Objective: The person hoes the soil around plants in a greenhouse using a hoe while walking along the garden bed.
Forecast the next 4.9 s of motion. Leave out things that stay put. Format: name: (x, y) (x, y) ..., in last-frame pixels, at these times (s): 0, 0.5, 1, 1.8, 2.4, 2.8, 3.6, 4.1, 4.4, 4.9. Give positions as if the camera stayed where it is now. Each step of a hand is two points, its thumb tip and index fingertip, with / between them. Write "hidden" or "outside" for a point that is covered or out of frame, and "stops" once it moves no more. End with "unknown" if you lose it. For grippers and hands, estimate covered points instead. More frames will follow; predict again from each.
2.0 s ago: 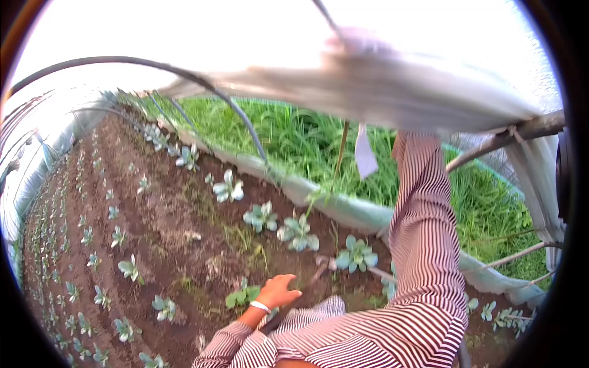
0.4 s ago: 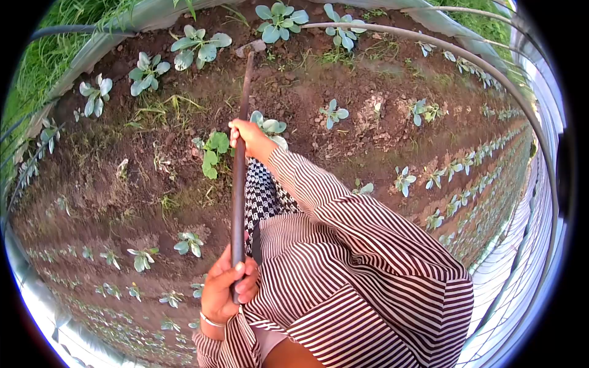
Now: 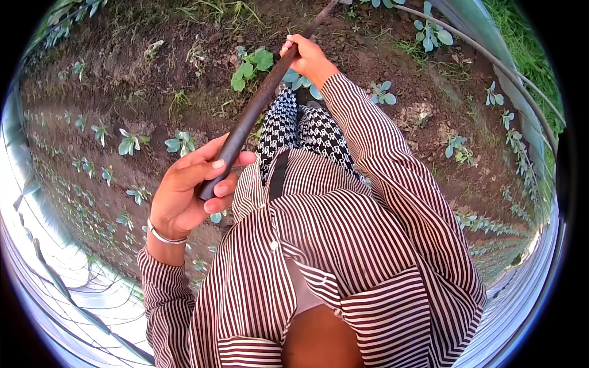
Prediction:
long-handled hoe: (276, 75) (314, 108) (308, 112) (187, 167) (255, 152) (285, 141) (284, 85) (288, 66) (282, 94) (266, 104)
left hand: (222, 160)/(241, 135) (302, 203)/(299, 172) (291, 198)/(291, 172) (152, 229)/(163, 216) (196, 223)/(197, 215) (233, 228)/(235, 225) (258, 173)/(256, 169) (258, 162)/(257, 157) (262, 184)/(259, 180) (225, 208)/(224, 204)
right hand: (289, 35)/(289, 38) (311, 64)/(316, 66) (308, 67)/(313, 69) (204, 139)/(209, 144) (245, 145)/(249, 150) (266, 149)/(270, 153) (278, 95)/(283, 97) (275, 82)/(281, 85) (272, 115)/(278, 116) (250, 109)/(257, 113)

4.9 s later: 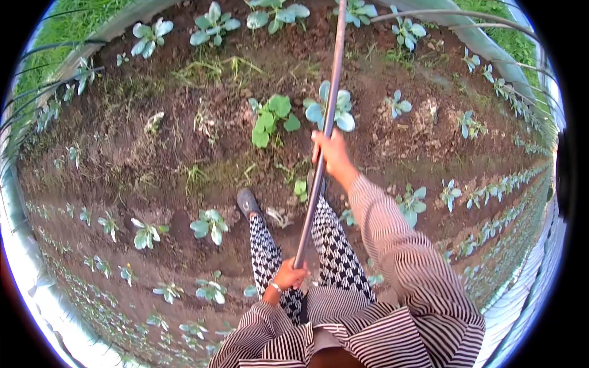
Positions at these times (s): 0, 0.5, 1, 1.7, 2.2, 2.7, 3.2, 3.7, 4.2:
long-handled hoe: (329, 127) (263, 174) (228, 220) (228, 231) (166, 211) (129, 249) (91, 246) (96, 247) (73, 258)
left hand: (308, 273)/(304, 269) (246, 317)/(239, 316) (246, 352)/(240, 348) (243, 358)/(239, 355) (219, 335)/(213, 328) (143, 321)/(139, 312) (77, 296)/(83, 288) (90, 294)/(90, 284) (89, 299)/(84, 293)
right hand: (314, 137)/(321, 140) (242, 189)/(251, 195) (217, 239)/(221, 244) (216, 253)/(224, 256) (161, 218)/(168, 222) (141, 223)/(142, 226) (110, 210)/(108, 210) (111, 214)/(111, 214) (73, 230)/(75, 234)

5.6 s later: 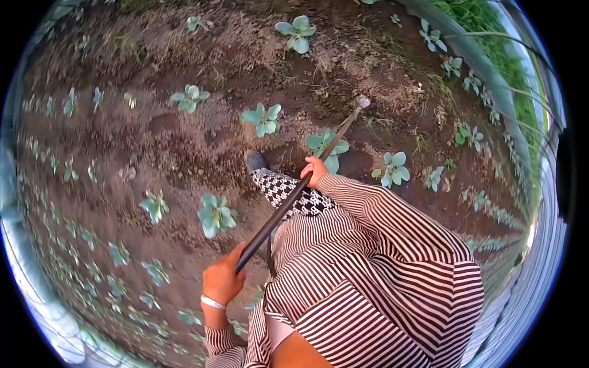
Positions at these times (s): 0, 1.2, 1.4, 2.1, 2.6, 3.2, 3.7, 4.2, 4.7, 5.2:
long-handled hoe: (306, 180) (199, 155) (208, 140) (272, 86) (268, 98) (283, 79) (251, 93) (203, 91) (200, 74) (187, 111)
left hand: (244, 269)/(240, 246) (111, 195)/(113, 188) (116, 191)/(116, 184) (178, 165)/(177, 154) (212, 177)/(208, 169) (220, 149)/(217, 144) (179, 181)/(177, 175) (167, 175)/(165, 172) (157, 176)/(156, 169) (145, 200)/(146, 195)
right hand: (308, 157)/(313, 163) (175, 145)/(176, 154) (194, 132)/(194, 143) (242, 84)/(245, 91) (249, 109)/(248, 114) (266, 90)/(265, 93) (219, 113)/(222, 117) (195, 110)/(195, 113) (175, 99)/(176, 102) (171, 134)/(174, 137)

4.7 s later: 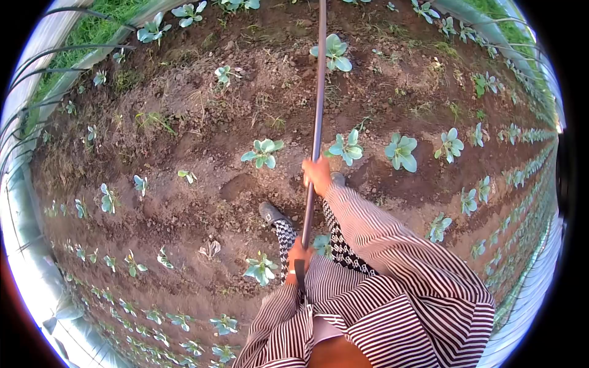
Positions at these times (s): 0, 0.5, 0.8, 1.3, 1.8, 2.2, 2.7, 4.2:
long-handled hoe: (318, 129) (306, 170) (294, 141) (259, 162) (247, 139) (228, 182) (153, 194) (100, 258)
left hand: (310, 246)/(302, 239) (305, 273)/(299, 268) (289, 271)/(282, 265) (288, 264)/(277, 259) (265, 251)/(258, 247) (245, 282)/(240, 277) (201, 294)/(198, 292) (93, 287)/(93, 284)
right hand: (304, 163)/(307, 167) (294, 199)/(298, 200) (275, 198)/(281, 199) (259, 190)/(263, 194) (243, 170)/(246, 172) (232, 211)/(235, 212) (158, 226)/(163, 227) (109, 244)/(109, 246)

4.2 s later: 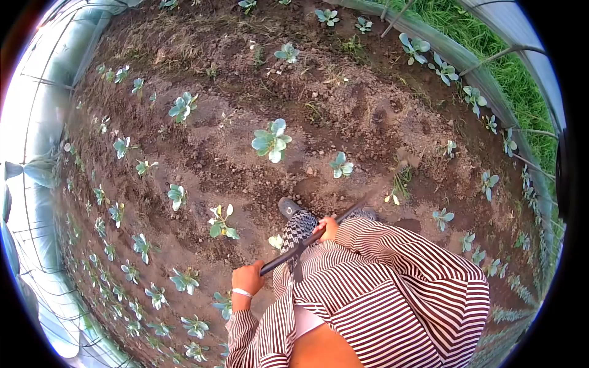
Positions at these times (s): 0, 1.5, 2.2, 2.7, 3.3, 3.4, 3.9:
long-handled hoe: (315, 236) (237, 100) (205, 97) (184, 56) (188, 71) (191, 61) (179, 81)
left hand: (260, 275)/(260, 268) (170, 167)/(173, 163) (146, 142)/(149, 139) (146, 116)/(148, 114) (139, 137)/(141, 134) (144, 127)/(146, 124) (130, 133)/(132, 132)
right hand: (321, 219)/(324, 223) (218, 119)/(220, 120) (198, 110)/(198, 112) (177, 67)/(180, 69) (168, 88)/(169, 90) (173, 79)/(174, 81) (167, 96)/(168, 97)

